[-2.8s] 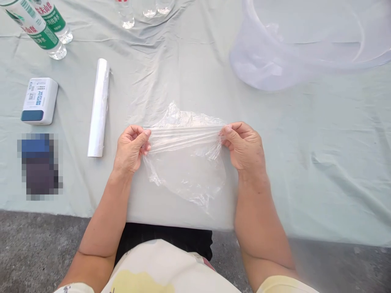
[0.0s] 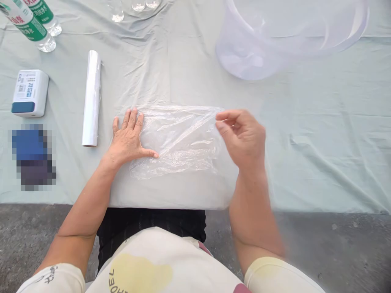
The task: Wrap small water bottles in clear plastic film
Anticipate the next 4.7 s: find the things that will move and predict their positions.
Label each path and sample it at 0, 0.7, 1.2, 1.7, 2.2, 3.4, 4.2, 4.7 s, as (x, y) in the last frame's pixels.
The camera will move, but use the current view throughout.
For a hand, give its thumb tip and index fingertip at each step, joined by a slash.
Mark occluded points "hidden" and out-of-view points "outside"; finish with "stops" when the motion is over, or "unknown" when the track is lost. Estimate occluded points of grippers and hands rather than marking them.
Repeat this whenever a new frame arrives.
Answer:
clear plastic film sheet: (177, 140) (166, 142) (166, 142) (166, 142) (166, 142) (170, 146) (172, 134) (178, 132)
small red-label water bottle: (116, 10) (116, 10) outside (130, 53) (158, 145) (154, 145) (155, 143) (157, 140)
left hand: (159, 153)/(144, 113) (157, 156)/(141, 115) (160, 158)/(142, 117) (159, 156)/(140, 116) (158, 154)/(144, 112) (130, 111)/(131, 104) (138, 173)/(144, 174) (154, 191)/(153, 179)
right hand: (218, 126)/(217, 121) (225, 135)/(226, 136) (108, 5)/outside unknown

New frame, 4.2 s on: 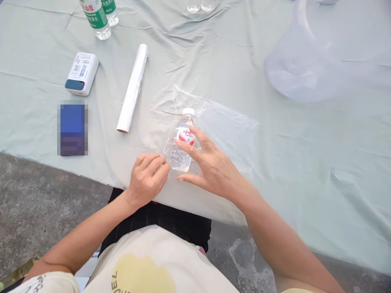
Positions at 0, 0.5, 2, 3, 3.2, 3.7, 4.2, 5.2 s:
clear plastic film sheet: (214, 134) (212, 135) (211, 148) (210, 157) (213, 159) (222, 154) (232, 151) (256, 155)
small red-label water bottle: (184, 141) (184, 139) (183, 133) (186, 134) (187, 135) (200, 138) (217, 145) (235, 153)
left hand: (165, 165)/(171, 167) (173, 186)/(174, 175) (160, 167)/(158, 172) (181, 164)/(183, 167) (185, 163)/(188, 167) (211, 172)/(216, 176) (245, 211)/(240, 204) (230, 200)/(229, 186)
right hand: (179, 174)/(175, 143) (181, 165)/(175, 143) (204, 109)/(205, 107) (181, 113)/(174, 111) (180, 112)/(172, 113) (218, 116)/(206, 117) (236, 136)/(231, 146) (288, 131)/(296, 131)

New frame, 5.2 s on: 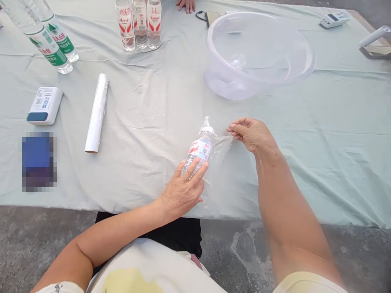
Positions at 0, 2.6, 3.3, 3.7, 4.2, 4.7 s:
clear plastic film sheet: (211, 151) (143, 178) (147, 182) (162, 103) (167, 46) (174, 38)
small red-label water bottle: (199, 152) (148, 179) (143, 182) (125, 91) (153, 26) (166, 12)
left hand: (201, 195)/(198, 183) (137, 155)/(146, 159) (151, 162)/(159, 167) (150, 139)/(162, 138) (164, 145)/(171, 146) (165, 145)/(171, 146)
right hand: (229, 127)/(233, 126) (126, 200)/(141, 187) (122, 193)/(131, 182) (163, 64)/(169, 69) (169, 2)/(177, 4) (246, 50)/(246, 49)

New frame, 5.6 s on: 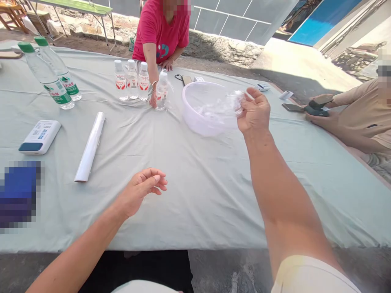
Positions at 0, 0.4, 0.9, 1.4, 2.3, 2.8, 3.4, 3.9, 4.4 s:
clear plastic film sheet: (227, 104) (176, 169) (163, 171) (157, 170) (172, 174) (171, 160) (171, 167) (166, 173) (157, 171)
left hand: (162, 174)/(165, 179) (163, 153)/(165, 157) (155, 158)/(151, 151) (136, 157)/(134, 151) (153, 173)/(154, 168) (151, 184)/(147, 156) (144, 142)/(145, 143) (157, 147)/(155, 147) (143, 141)/(144, 136)
right hand: (237, 101)/(243, 92) (178, 162)/(181, 151) (175, 161)/(169, 155) (177, 164)/(180, 163) (183, 160)/(181, 156) (190, 142)/(194, 128) (180, 192)/(177, 187) (181, 201)/(177, 195) (172, 198)/(168, 193)

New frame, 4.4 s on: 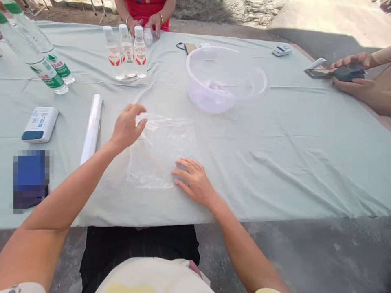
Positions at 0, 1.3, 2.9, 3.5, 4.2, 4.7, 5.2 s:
clear plastic film sheet: (162, 152) (162, 152) (167, 156) (176, 150) (185, 144) (201, 142) (184, 139)
small red-label water bottle: (140, 53) (148, 66) (149, 151) (160, 149) (183, 140) (200, 141) (184, 139)
left hand: (144, 123)/(144, 117) (123, 148)/(124, 135) (134, 182)/(133, 186) (170, 180)/(171, 181) (224, 195)/(223, 175) (175, 147)/(177, 148) (169, 144)/(172, 141)
right hand: (178, 178)/(174, 174) (143, 76)/(147, 70) (127, 136)/(129, 141) (165, 134)/(158, 134) (176, 145)/(181, 133) (204, 138)/(205, 133) (182, 139)/(181, 139)

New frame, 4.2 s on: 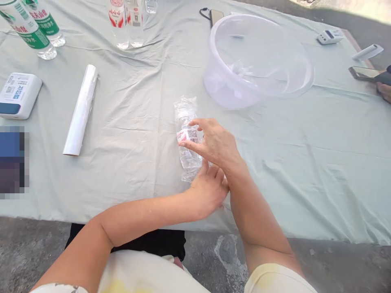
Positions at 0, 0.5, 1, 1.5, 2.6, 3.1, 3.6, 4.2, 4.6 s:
clear plastic film sheet: (188, 140) (207, 141) (188, 135) (187, 125) (179, 69) (178, 51) stops
small red-label water bottle: (188, 137) (206, 139) (188, 135) (184, 128) (183, 61) (179, 48) stops
clear plastic film sheet: hidden hidden hidden hidden hidden hidden (239, 77) (152, 139) (149, 139)
left hand: (223, 205)/(226, 183) (176, 147)/(179, 148) (170, 143)/(174, 138) (167, 151)/(169, 128) (174, 153)/(176, 140) (172, 149)/(175, 146) (173, 147)/(176, 147) (153, 131)/(158, 134) (153, 128)/(151, 134)
right hand: (178, 143)/(187, 128) (214, 139)/(215, 132) (187, 137)/(185, 135) (212, 133)/(209, 136) (192, 19)/(202, 32) outside/(214, 1) (244, 38)/(247, 40) (157, 146)/(161, 133) (184, 140)/(178, 135)

